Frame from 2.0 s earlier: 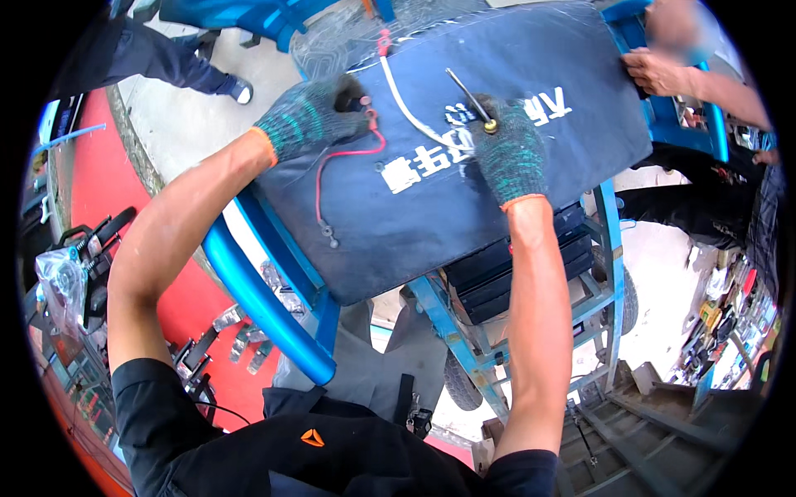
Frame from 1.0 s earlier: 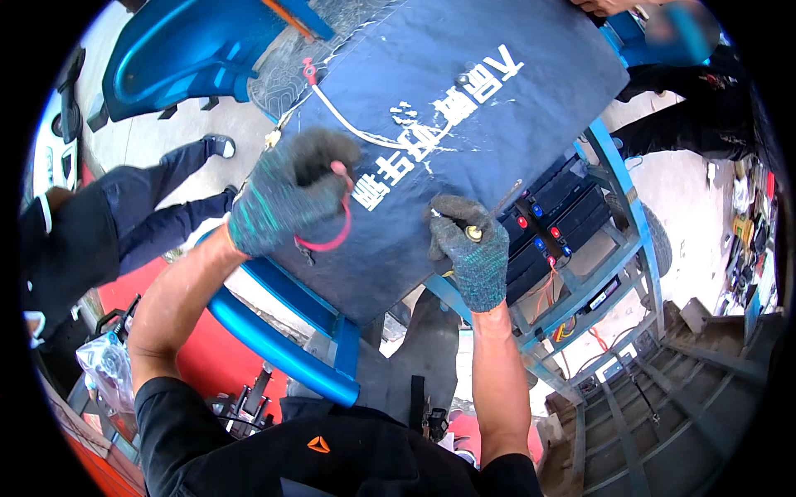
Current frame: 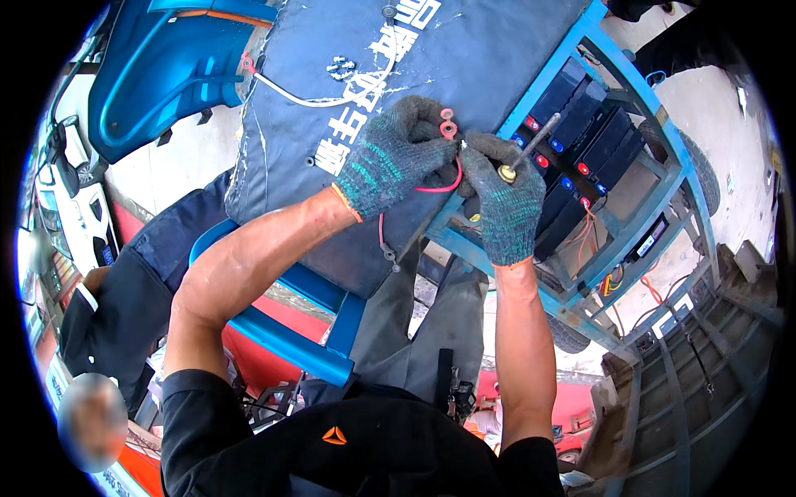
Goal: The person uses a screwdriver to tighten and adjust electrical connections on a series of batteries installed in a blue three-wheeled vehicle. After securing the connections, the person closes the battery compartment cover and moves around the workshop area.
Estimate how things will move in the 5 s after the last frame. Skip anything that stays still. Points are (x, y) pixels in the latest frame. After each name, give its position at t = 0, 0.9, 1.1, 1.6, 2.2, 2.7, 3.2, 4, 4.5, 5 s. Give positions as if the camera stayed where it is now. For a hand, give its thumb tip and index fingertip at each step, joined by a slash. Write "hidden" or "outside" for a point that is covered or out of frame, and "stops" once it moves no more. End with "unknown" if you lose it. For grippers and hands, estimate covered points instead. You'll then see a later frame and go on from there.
black and yellow screwdriver: (507, 173) (516, 181) (515, 182) (546, 267) (567, 253) (558, 243) (565, 237) (567, 233) stops
short red jumper cable: (429, 190) (433, 213) (439, 221) (479, 319) (509, 220) stops
small silver terminal screw: (463, 144) (471, 154) (490, 164) (523, 182) (545, 197) stops
left hand: (452, 146)/(448, 114) (467, 171)/(467, 145) (467, 180)/(472, 150) (515, 279)/(526, 259) (546, 202)/(544, 195) (538, 200)/(537, 193) (541, 206)/(541, 199) (542, 198)/(541, 193) stops
right hand: (467, 157)/(471, 145) (475, 163)/(486, 147) (478, 173)/(485, 153) (518, 272)/(526, 257) (559, 274)/(571, 255) (553, 264)/(565, 244) (562, 254)/(569, 236) (579, 249)/(570, 241) (572, 251)/(576, 239) (567, 250)/(581, 232)

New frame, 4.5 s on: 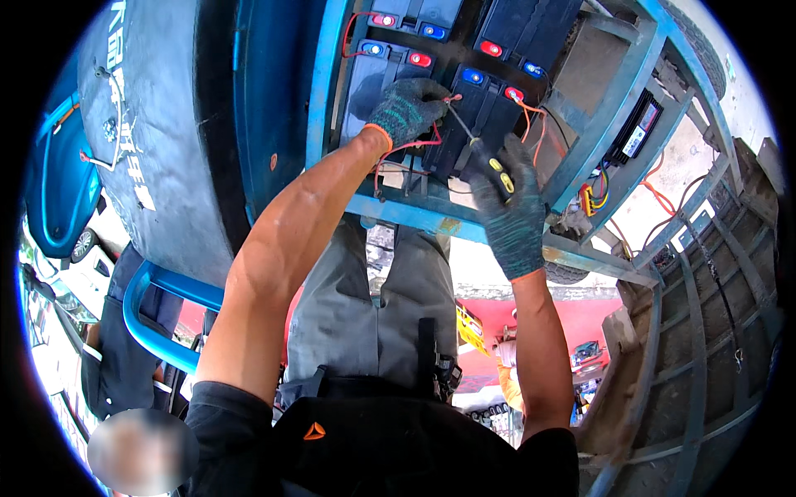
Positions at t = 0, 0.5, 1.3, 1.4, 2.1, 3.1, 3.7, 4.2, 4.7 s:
black and yellow screwdriver: (479, 147) (473, 142) (470, 138) (480, 135) (500, 110) (498, 85) (499, 91) (494, 86) (495, 95)
short red jumper cable: (410, 144) (411, 147) (415, 144) (417, 146) (442, 115) stops
small silver terminal screw: (446, 101) (446, 101) (447, 100) (448, 102) (475, 80) hidden hidden hidden hidden
left hand: (444, 104)/(444, 96) (445, 105)/(445, 95) (446, 104)/(448, 96) (449, 103)/(450, 93) (469, 81)/(468, 71) (467, 85)/(462, 74) (468, 83)/(471, 75) stops
right hand: (486, 170)/(496, 149) (476, 171)/(492, 138) (479, 167)/(487, 139) (495, 158)/(501, 138) (500, 135)/(509, 113) (507, 112)/(512, 82) (493, 108)/(505, 91) (502, 121)/(497, 90) (498, 136)/(493, 102)

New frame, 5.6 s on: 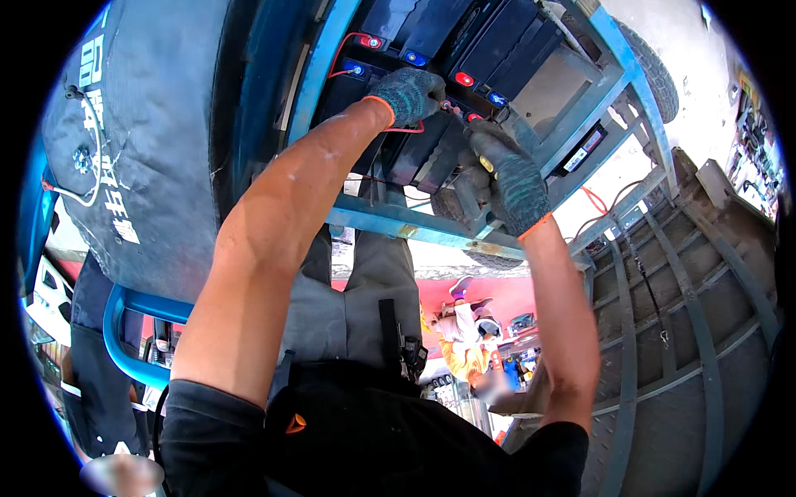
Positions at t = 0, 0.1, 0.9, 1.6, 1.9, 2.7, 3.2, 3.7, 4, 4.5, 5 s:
black and yellow screwdriver: (475, 142) (474, 134) (474, 133) (467, 129) (468, 129) (467, 139) (473, 128) (485, 109) (127, 136) (96, 135) (516, 60)
short red jumper cable: (407, 130) (408, 130) (409, 134) (410, 137) (409, 137) (409, 145) (430, 131) (456, 115) (447, 113) (430, 109) (409, 105)
left hand: (440, 106)/(439, 96) (441, 107)/(440, 97) (440, 104)/(441, 96) (442, 109)/(442, 100) (442, 109)/(441, 99) (442, 109)/(440, 101) (448, 111)/(452, 102) (428, 123)/(416, 123) (386, 150)/(390, 125) (416, 136)/(411, 122) (403, 154)/(413, 132)
right hand: (472, 145)/(472, 134) (472, 147)/(473, 137) (475, 139)/(474, 132) (477, 168)/(468, 143) (469, 158)/(461, 139) (461, 157)/(462, 148) (470, 162)/(470, 151) (458, 164)/(475, 115) (122, 166)/(108, 152) (101, 134)/(89, 134) (454, 33)/(413, 17)

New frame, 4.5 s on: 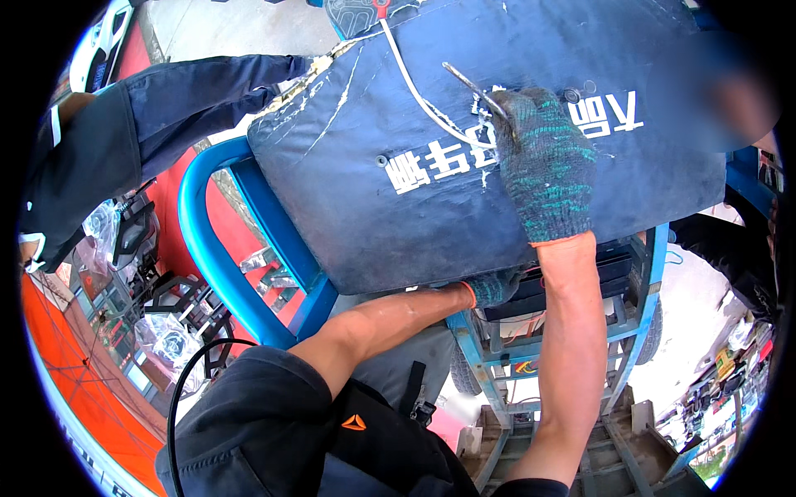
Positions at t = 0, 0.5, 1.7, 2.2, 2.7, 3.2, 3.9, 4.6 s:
black and yellow screwdriver: (500, 114) (640, 333) (558, 302) (557, 302) (553, 303) (551, 305) (542, 308) (542, 310)
short red jumper cable: (556, 285) (559, 281) hidden (555, 278) (551, 275) (544, 270) stops
small silver terminal screw: hidden (633, 315) hidden (550, 283) (547, 284) (539, 286) (539, 260) (535, 264)
left hand: (509, 276)/(512, 265) (537, 301)/(550, 295) (541, 287)/(547, 271) (539, 289)/(550, 274) (540, 291)/(551, 279) (535, 287)/(538, 279) (539, 264)/(539, 259) (533, 265)/(537, 259)
right hand: (502, 122)/(498, 103) (636, 316)/(630, 297) (551, 289)/(555, 283) (551, 289)/(553, 284) (547, 289)/(553, 282) (542, 293)/(545, 285) (532, 333)/(550, 320) (531, 335)/(547, 320)

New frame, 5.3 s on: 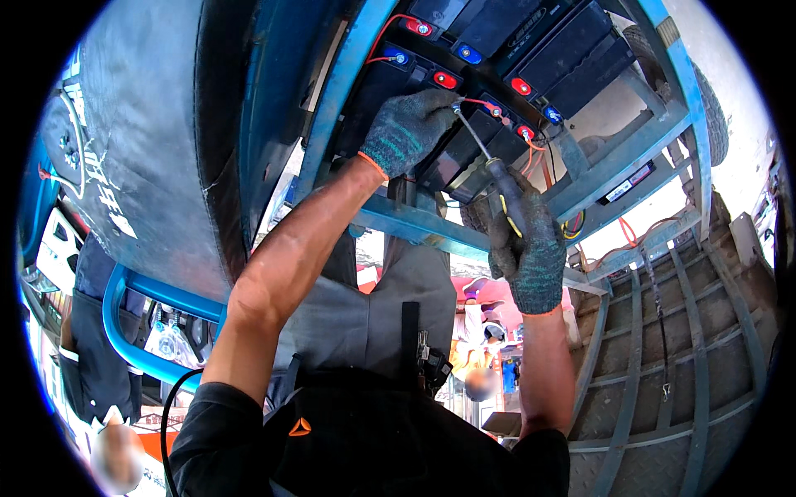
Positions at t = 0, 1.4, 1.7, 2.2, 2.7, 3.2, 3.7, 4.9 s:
black and yellow screwdriver: (496, 168) (469, 127) (481, 118) (477, 104) (479, 95) (463, 103) (459, 118) (464, 112)
small silver terminal screw: (456, 108) (446, 80) (443, 79) (446, 80) hidden hidden hidden hidden
left hand: (449, 114)/(456, 96) (448, 101)/(432, 65) (448, 99)/(432, 70) (449, 98)/(436, 67) (451, 96)/(438, 64) (476, 112)/(472, 99) (463, 121)/(460, 103) (467, 116)/(462, 106)
right hand: (526, 191)/(502, 172) (484, 154)/(491, 127) (498, 152)/(507, 125) (488, 124)/(497, 104) (483, 113)/(480, 81) (482, 140)/(472, 105) (460, 148)/(464, 101) (470, 149)/(469, 108)

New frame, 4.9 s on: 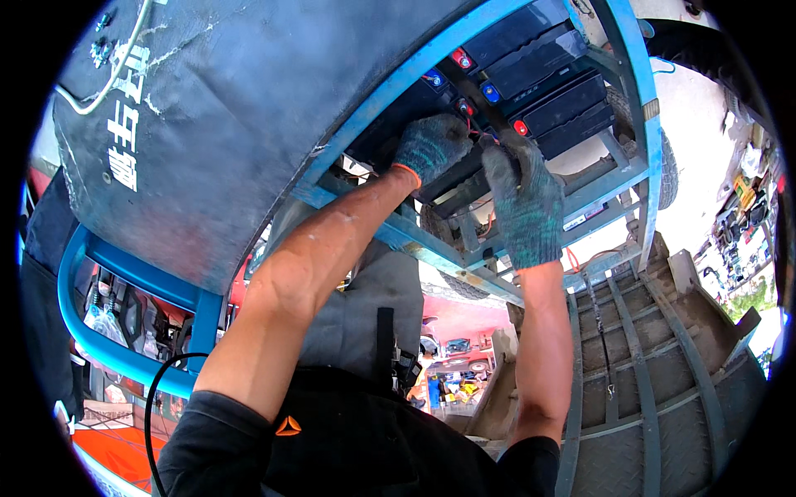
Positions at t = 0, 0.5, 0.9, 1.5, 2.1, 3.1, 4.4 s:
black and yellow screwdriver: (490, 143) (487, 144) (492, 151) (495, 166) (471, 158) (472, 146) (474, 139)
short red jumper cable: (470, 128) (471, 128) (471, 128) (476, 134) (477, 135) (463, 142) (472, 137)
left hand: (469, 142)/(464, 133) (468, 142)/(464, 133) (468, 143)/(466, 134) (468, 144)/(467, 141) (469, 144)/(467, 140) (445, 146)/(447, 146) (458, 144)/(457, 138)
right hand: (489, 174)/(494, 141) (485, 179)/(491, 150) (484, 175)/(502, 140) (486, 162)/(494, 140) (474, 172)/(478, 150) (469, 179)/(469, 160) (468, 167)/(473, 148)

